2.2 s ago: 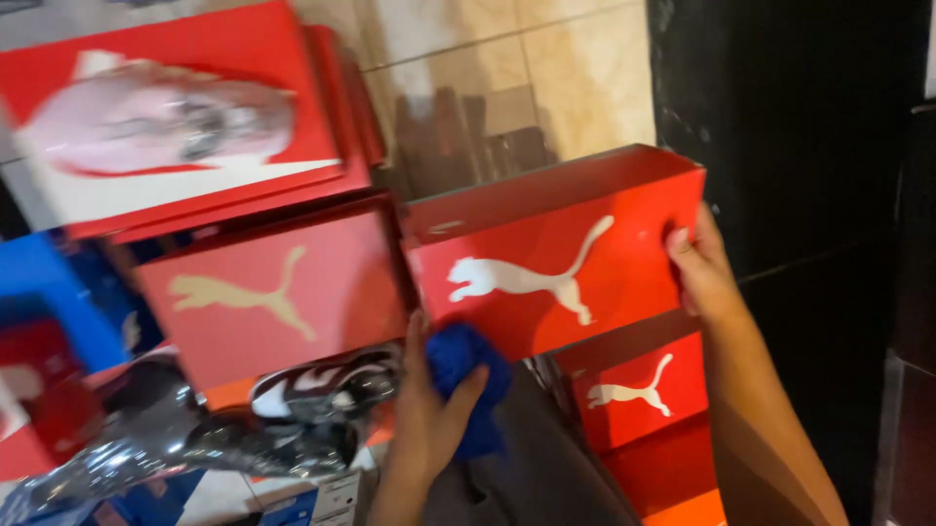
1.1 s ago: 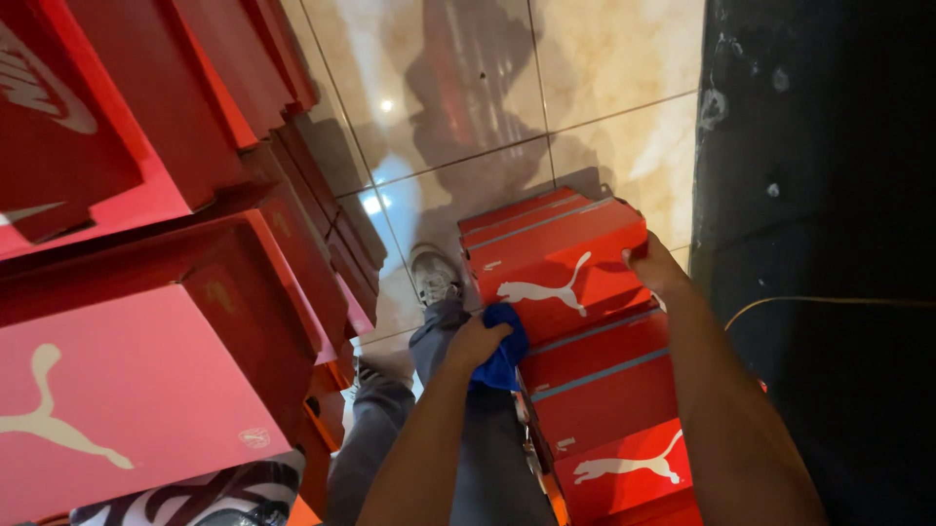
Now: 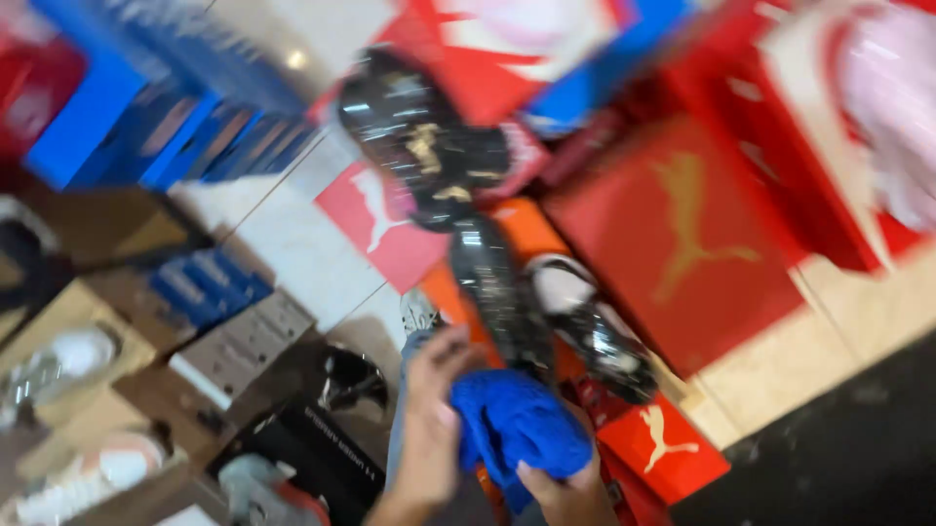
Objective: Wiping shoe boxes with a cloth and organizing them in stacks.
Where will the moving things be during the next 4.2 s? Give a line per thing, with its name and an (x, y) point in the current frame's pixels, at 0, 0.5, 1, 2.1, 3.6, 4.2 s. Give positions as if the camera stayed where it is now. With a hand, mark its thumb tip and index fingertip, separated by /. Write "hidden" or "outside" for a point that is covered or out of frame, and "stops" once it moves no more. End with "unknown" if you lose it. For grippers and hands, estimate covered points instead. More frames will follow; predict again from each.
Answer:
blue cloth: (515, 427) (432, 326) (423, 279) (706, 489) (808, 333) (805, 322)
red Puma shoe box: (380, 219) (380, 219) (390, 210) (690, 300) (720, 271) (735, 270)
left hand: (449, 402)/(486, 362) (348, 220)/(335, 198) (350, 203)/(336, 180) (624, 251)/(570, 183) (694, 153)/(658, 154) (675, 129)/(649, 136)
right hand: (526, 470)/(528, 418) (453, 313)/(452, 315) (440, 274)/(431, 269) outside/(780, 439) (764, 319)/(764, 282) (737, 311)/(789, 266)

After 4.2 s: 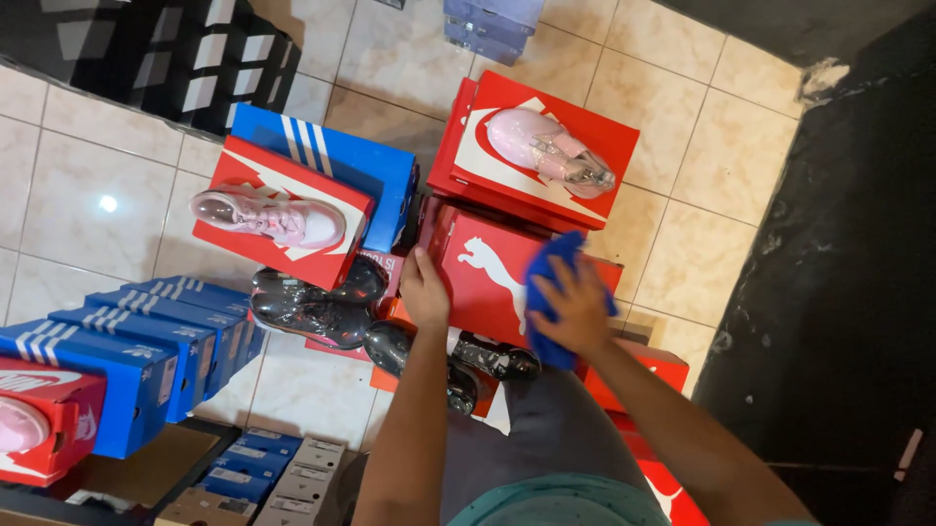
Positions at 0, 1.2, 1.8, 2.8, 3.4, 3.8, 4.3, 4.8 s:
blue cloth: (559, 297) (543, 279) (475, 247) (566, 266) (576, 284) (576, 323) (568, 345) (576, 330)
left hand: (418, 251)/(422, 248) (451, 250)/(434, 252) (450, 254)/(435, 257) (448, 247)/(436, 253) (445, 244)/(437, 247) (449, 244)/(437, 249) (471, 245)/(444, 252) (473, 243)/(444, 250)
right hand: (527, 309)/(528, 275) (497, 295)/(497, 263) (457, 227)/(461, 205) (531, 273)/(535, 232) (545, 294)/(555, 258) (532, 326)/(552, 293) (583, 322)/(593, 314) (586, 303)/(593, 303)

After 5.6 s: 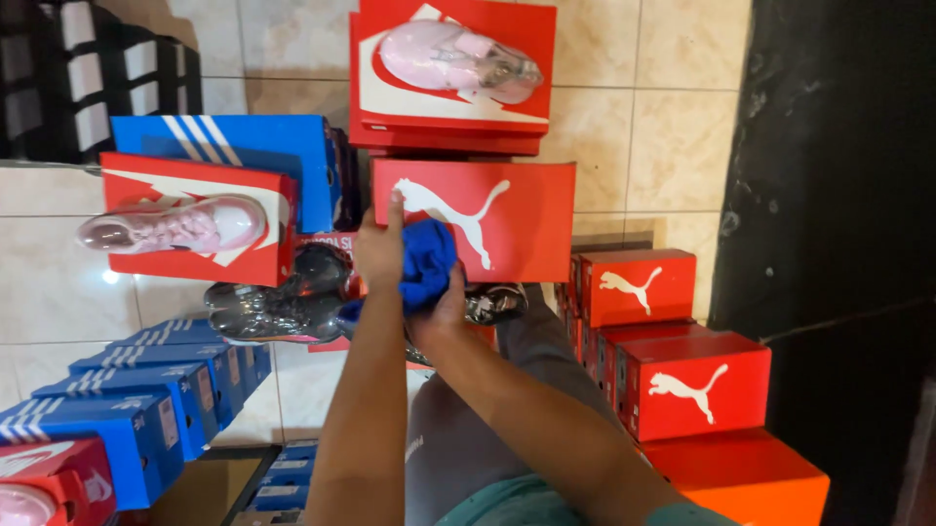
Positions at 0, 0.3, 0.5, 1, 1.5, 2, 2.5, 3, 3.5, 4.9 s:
blue cloth: (424, 264) (520, 271) (466, 268) (479, 353) (385, 279) (379, 215) (371, 215) (474, 183) (438, 188) (570, 266)
left hand: (397, 194)/(378, 209) (400, 193)/(384, 210) (396, 194)/(381, 209) (379, 211)/(364, 214) (408, 295)/(384, 280) (393, 212)/(381, 211) (403, 229)/(377, 209) (391, 218)/(369, 202) (384, 216)/(382, 228) (380, 216)/(373, 218)
right hand: (457, 260)/(432, 256) (555, 263)/(543, 256) (504, 260)/(490, 257) (488, 332)/(480, 300) (454, 267)/(460, 221) (490, 250)/(497, 175) (489, 251)/(498, 176) (479, 215)/(472, 165) (414, 179)/(419, 158) (580, 225)/(587, 211)

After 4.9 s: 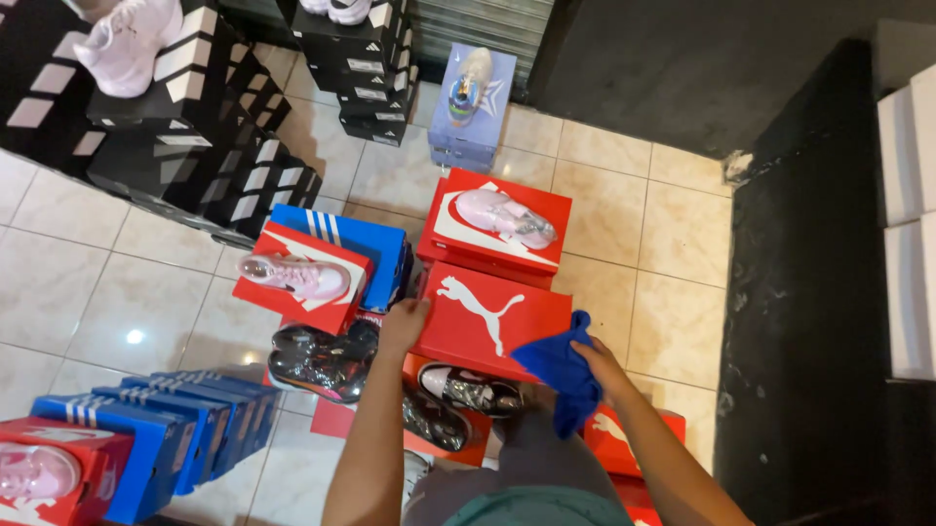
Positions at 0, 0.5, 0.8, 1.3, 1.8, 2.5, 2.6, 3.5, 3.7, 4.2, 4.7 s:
blue cloth: (563, 370) (577, 270) (492, 237) (514, 245) (539, 234) (496, 236) (483, 238) (544, 231) (482, 241) (635, 416) (570, 339)
red Puma shoe box: (491, 320) (502, 276) (509, 272) (509, 267) (504, 257) (507, 258) (505, 258) (503, 244) (507, 246) (511, 298) (493, 326)
left hand: (429, 299)/(422, 302) (441, 197)/(447, 191) (444, 197)/(448, 194) (449, 195)/(452, 188) (440, 197)/(445, 192) (441, 204)/(443, 192) (437, 206)/(439, 194) (436, 203)/(437, 191) (435, 206)/(438, 191) (417, 293)/(428, 305) (420, 334)/(417, 344)
right hand: (574, 336)/(582, 331) (564, 284)/(582, 265) (460, 250)/(465, 214) (484, 257)/(488, 226) (507, 246)/(510, 221) (462, 256)/(459, 234) (447, 260)/(444, 240) (520, 236)/(519, 218) (449, 255)/(452, 246) (622, 413)/(613, 413) (579, 330)/(573, 320)

